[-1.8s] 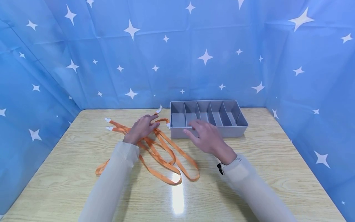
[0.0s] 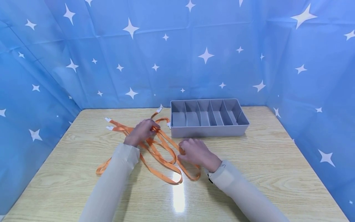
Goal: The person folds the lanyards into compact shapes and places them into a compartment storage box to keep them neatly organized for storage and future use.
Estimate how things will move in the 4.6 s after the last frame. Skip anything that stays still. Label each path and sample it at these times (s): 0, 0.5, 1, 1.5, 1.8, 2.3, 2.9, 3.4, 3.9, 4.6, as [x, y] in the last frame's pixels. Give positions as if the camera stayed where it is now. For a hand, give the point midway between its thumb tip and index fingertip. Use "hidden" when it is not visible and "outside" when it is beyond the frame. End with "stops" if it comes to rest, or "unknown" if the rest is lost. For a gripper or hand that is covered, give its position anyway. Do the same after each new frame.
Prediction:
orange lanyard with white clip: [172, 146] [173, 146] [173, 146] [173, 147] [174, 145] [174, 140] [174, 129] [174, 124] [176, 118] [180, 114]
left hand: [164, 132] [164, 132] [165, 134] [166, 135] [166, 134] [165, 129] [166, 127] [167, 121] [170, 118] [175, 115]
right hand: [186, 156] [184, 161] [185, 158] [187, 155] [188, 153] [186, 149] [189, 138] [193, 132] [195, 127] [193, 122]

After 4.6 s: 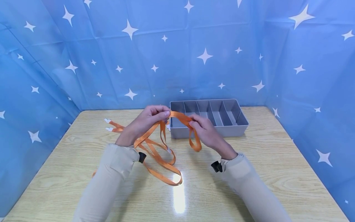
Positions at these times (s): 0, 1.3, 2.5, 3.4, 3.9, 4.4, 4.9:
orange lanyard with white clip: [179, 115] [181, 115] [180, 122] [184, 120] stops
left hand: [175, 115] [183, 116] [185, 118] [188, 124] [191, 122] [194, 129] [192, 128]
right hand: [192, 122] [189, 114] [189, 106] [191, 101] stops

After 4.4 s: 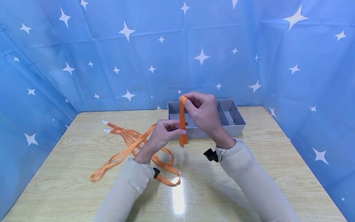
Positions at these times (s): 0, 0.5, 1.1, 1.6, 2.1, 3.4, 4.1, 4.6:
orange lanyard with white clip: [183, 120] [182, 119] [180, 121] [176, 124] stops
left hand: [191, 129] [189, 129] [187, 127] [182, 122] [178, 116] [177, 109] [181, 111] [181, 110]
right hand: [185, 100] [186, 100] [183, 104] [185, 114] [183, 124] [182, 138] [181, 129] [180, 130]

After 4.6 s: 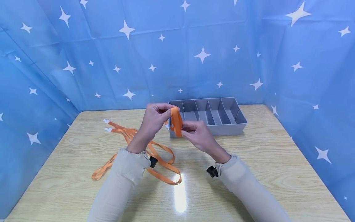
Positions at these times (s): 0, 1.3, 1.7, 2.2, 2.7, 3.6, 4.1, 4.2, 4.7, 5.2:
orange lanyard with white clip: [176, 122] [176, 122] [176, 125] [176, 127] [179, 126] [187, 120] [187, 118] stops
left hand: [181, 109] [179, 108] [178, 109] [177, 111] [179, 113] [187, 119] stops
right hand: [181, 128] [183, 126] [180, 133] [180, 135] [182, 132] [189, 120] stops

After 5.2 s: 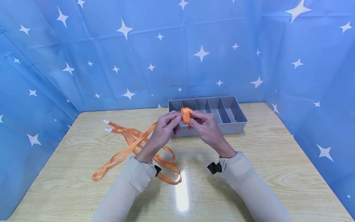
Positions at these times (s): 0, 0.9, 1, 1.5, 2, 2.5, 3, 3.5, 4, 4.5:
orange lanyard with white clip: [186, 115] [184, 117] [184, 117] [183, 115] [178, 111] [177, 112] [177, 114] [178, 118] [179, 121] [179, 121]
left hand: [188, 119] [189, 119] [189, 119] [188, 117] [183, 112] [182, 114] [182, 116] [182, 120] [182, 122] [185, 117]
right hand: [190, 117] [187, 119] [187, 119] [189, 116] [194, 112] [198, 116] [199, 119] stops

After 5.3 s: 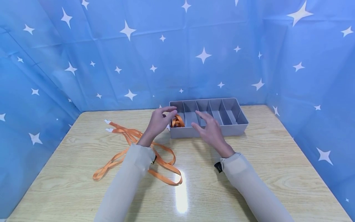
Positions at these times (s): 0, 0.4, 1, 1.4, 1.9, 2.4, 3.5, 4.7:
orange lanyard with white clip: [128, 151] [128, 151] [128, 151] [128, 151] [128, 151] [140, 142] [146, 142] [155, 141]
left hand: [181, 110] [174, 110] [164, 119] [159, 124] [157, 129] [157, 132] [165, 127] [170, 117]
right hand: [198, 117] [191, 120] [178, 132] [171, 136] [166, 141] [164, 142] [161, 141] [163, 136]

